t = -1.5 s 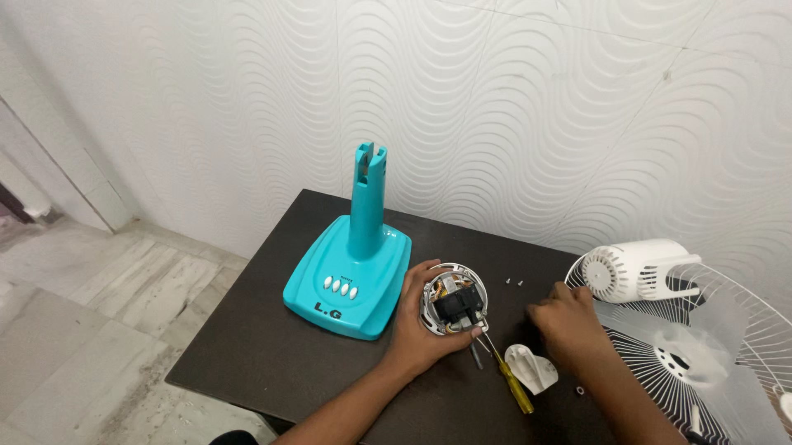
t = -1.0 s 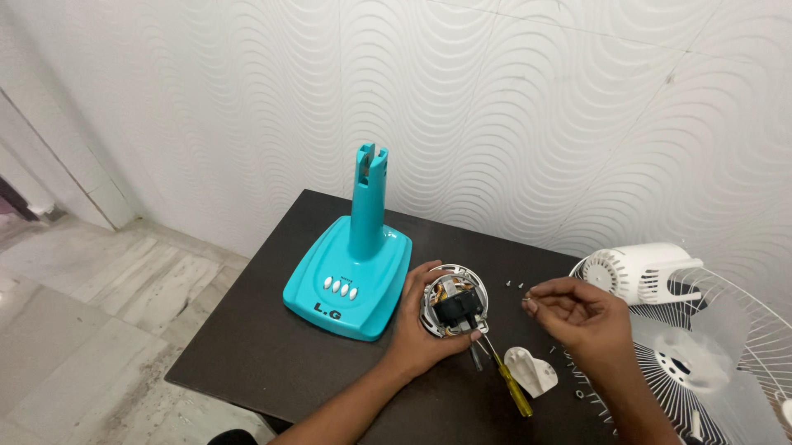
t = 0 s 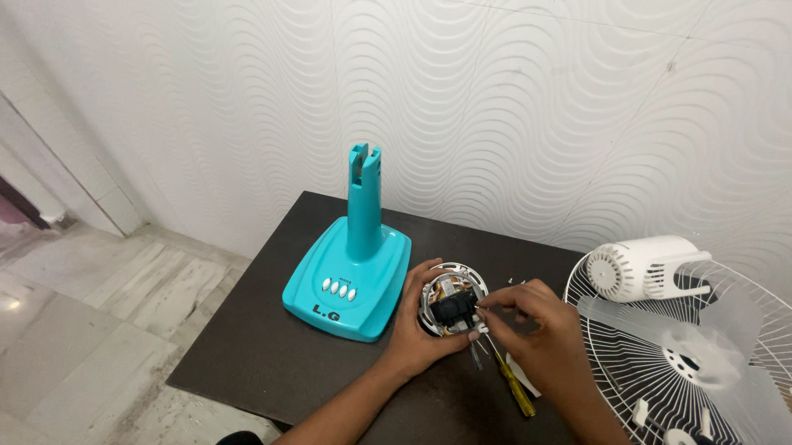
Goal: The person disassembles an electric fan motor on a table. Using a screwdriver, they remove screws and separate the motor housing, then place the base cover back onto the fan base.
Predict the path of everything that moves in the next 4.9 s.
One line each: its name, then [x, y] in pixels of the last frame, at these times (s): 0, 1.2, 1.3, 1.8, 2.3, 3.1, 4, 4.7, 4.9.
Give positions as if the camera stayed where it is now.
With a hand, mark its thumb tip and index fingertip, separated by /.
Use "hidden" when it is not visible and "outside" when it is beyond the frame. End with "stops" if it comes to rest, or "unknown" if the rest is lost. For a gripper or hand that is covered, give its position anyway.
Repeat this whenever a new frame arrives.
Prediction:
fan motor assembly: [453, 300] [456, 301] [457, 300] [457, 303] [456, 304] [456, 305] [459, 309] stops
yellow-handled screwdriver: [509, 377] [501, 364] [503, 366] [542, 341] [522, 349] [522, 350] [518, 348] stops
left hand: [473, 336]/[450, 273] [479, 337]/[453, 275] [479, 336]/[452, 273] [477, 339]/[455, 275] [479, 342]/[456, 277] [480, 343]/[457, 278] [481, 347]/[459, 279] [482, 353]/[462, 284] [482, 354]/[464, 286]
right hand: [481, 318]/[483, 302] [503, 379]/[518, 378] [504, 381]/[519, 382] [534, 349]/[539, 330] [521, 366]/[521, 337] [513, 360]/[515, 332] [514, 366]/[527, 330] [519, 364]/[547, 368] [516, 354]/[555, 361]

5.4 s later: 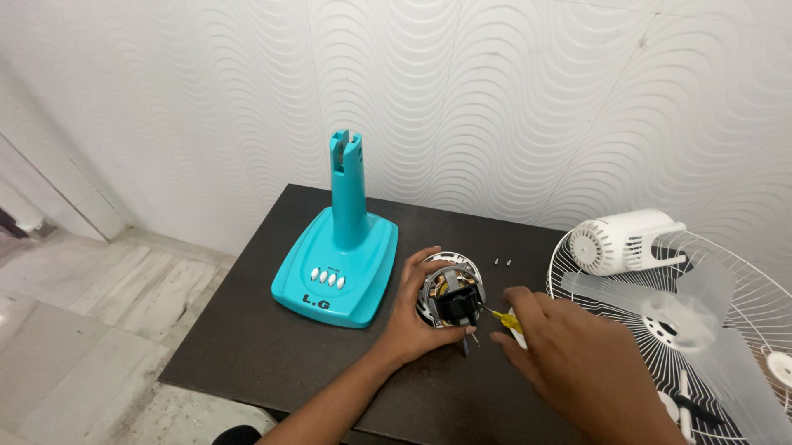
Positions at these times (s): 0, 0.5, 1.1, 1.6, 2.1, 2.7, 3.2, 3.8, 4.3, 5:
yellow-handled screwdriver: [509, 321] [507, 316] [524, 287] [501, 302] [513, 292] [523, 293] [487, 271] [481, 266] [480, 266] [471, 266]
left hand: [472, 332]/[452, 266] [471, 332]/[451, 265] [469, 328]/[446, 260] [470, 336]/[458, 270] [469, 338]/[456, 268] [468, 332]/[454, 265] [464, 334]/[455, 268] [463, 333]/[455, 265] [443, 309]/[449, 261] [449, 312]/[454, 263]
right hand: [502, 339]/[523, 307] [508, 336]/[523, 316] [523, 305]/[516, 288] [472, 323]/[469, 289] [487, 315]/[502, 268] [504, 327]/[483, 293] [454, 332]/[462, 288] [447, 327]/[453, 288] [447, 330]/[452, 293] [448, 329]/[446, 290]

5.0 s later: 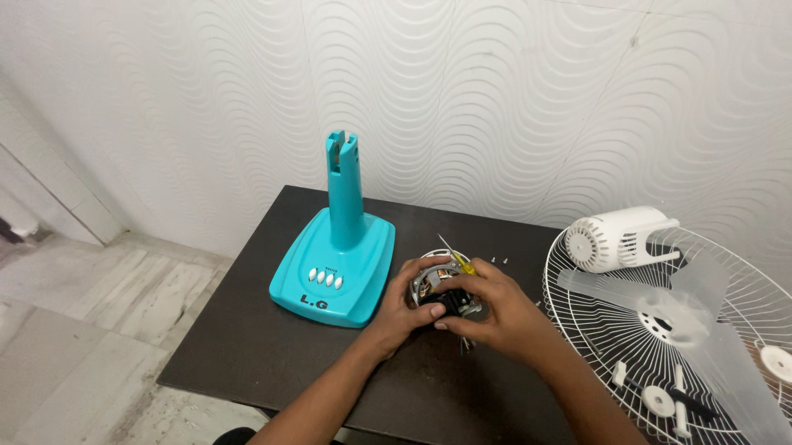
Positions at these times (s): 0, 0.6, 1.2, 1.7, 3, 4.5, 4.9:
fan motor assembly: [443, 288] [438, 282] [434, 279] stops
yellow-handled screwdriver: [465, 265] [516, 282] [491, 318] [490, 313] [478, 310] [469, 301] [466, 302]
left hand: [444, 311]/[449, 261] [443, 306]/[438, 257] [444, 303]/[434, 253] stops
right hand: [443, 327]/[441, 288] [509, 292]/[513, 262] [485, 327]/[480, 300] [487, 321]/[493, 309] [479, 326]/[487, 306] [481, 323]/[482, 303] [488, 327]/[482, 315]

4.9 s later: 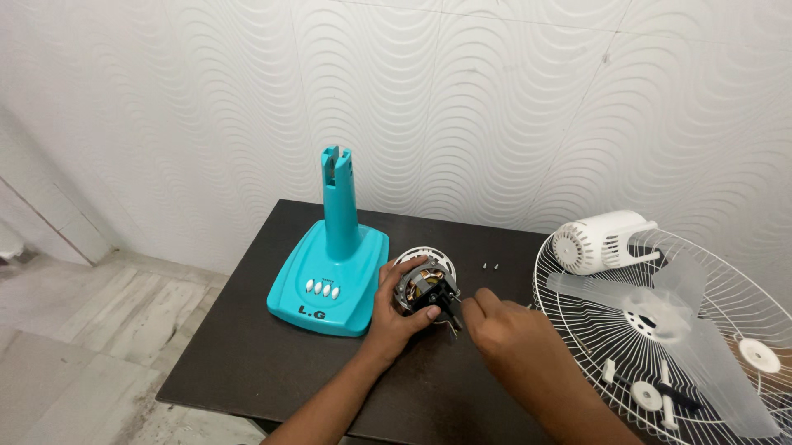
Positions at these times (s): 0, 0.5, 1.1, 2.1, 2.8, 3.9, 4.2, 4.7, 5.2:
yellow-handled screwdriver: [460, 304] [478, 311] [477, 296] [529, 338] [494, 332] [482, 326] stops
small silver screw: hidden hidden [529, 306] [529, 306] [529, 306] hidden hidden [484, 294] hidden
right hand: [483, 328]/[476, 317] [480, 340]/[486, 319] [485, 346]/[471, 307] [518, 369]/[515, 340] [473, 375]/[477, 346] [535, 303]/[531, 300] [532, 302]/[529, 299] [487, 303]/[487, 295] [459, 368]/[458, 368]

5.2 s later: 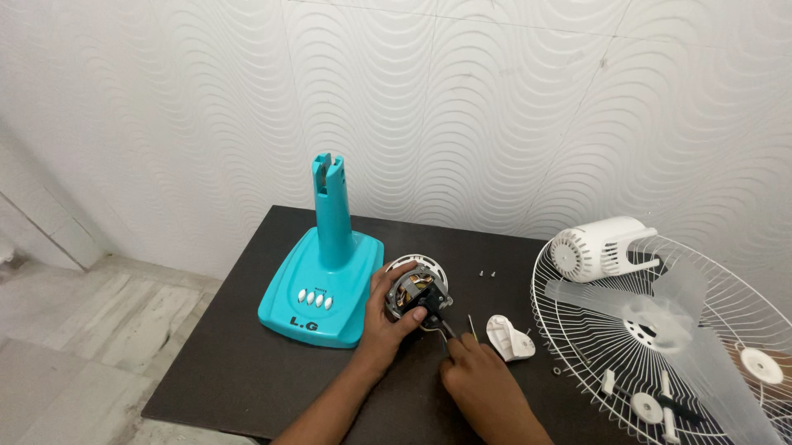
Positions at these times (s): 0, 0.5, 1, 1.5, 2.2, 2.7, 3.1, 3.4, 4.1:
left hand: [425, 311]/[414, 266] [424, 312]/[414, 266] [423, 311]/[414, 265] [432, 322]/[417, 267] [438, 331]/[422, 272] [440, 334]/[423, 273] [441, 337]/[425, 272] [441, 334]/[423, 271] [434, 319]/[417, 267]
right hand: [456, 377]/[455, 377] [453, 381]/[446, 377] [450, 368]/[450, 354] [453, 311]/[448, 302] [455, 311]/[447, 302] [453, 310]/[449, 302] [454, 311]/[453, 305] [452, 310]/[447, 303] [468, 301]/[462, 286]

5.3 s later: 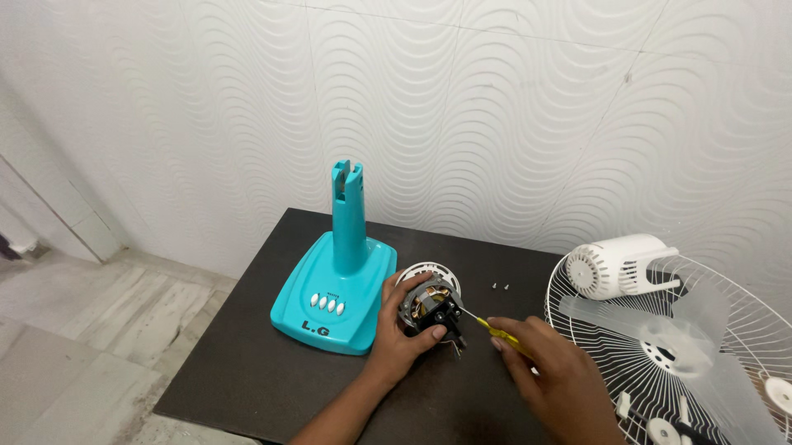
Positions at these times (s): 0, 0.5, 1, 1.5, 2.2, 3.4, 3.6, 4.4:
yellow-handled screwdriver: [501, 334] [498, 336] [483, 327] [482, 326] [478, 327] [479, 326] [479, 321] [490, 334]
left hand: [445, 329]/[429, 277] [447, 331]/[430, 277] [449, 333]/[431, 278] [450, 333]/[431, 278] [448, 333]/[430, 278] [449, 333]/[431, 277] [450, 337]/[431, 280] [460, 347]/[437, 281]
right hand: [493, 348]/[491, 319] [492, 346]/[487, 317] [489, 345]/[489, 317] [486, 339]/[504, 333] [488, 345]/[493, 325] [482, 339]/[490, 321] [478, 335]/[499, 324] [489, 352]/[498, 323]

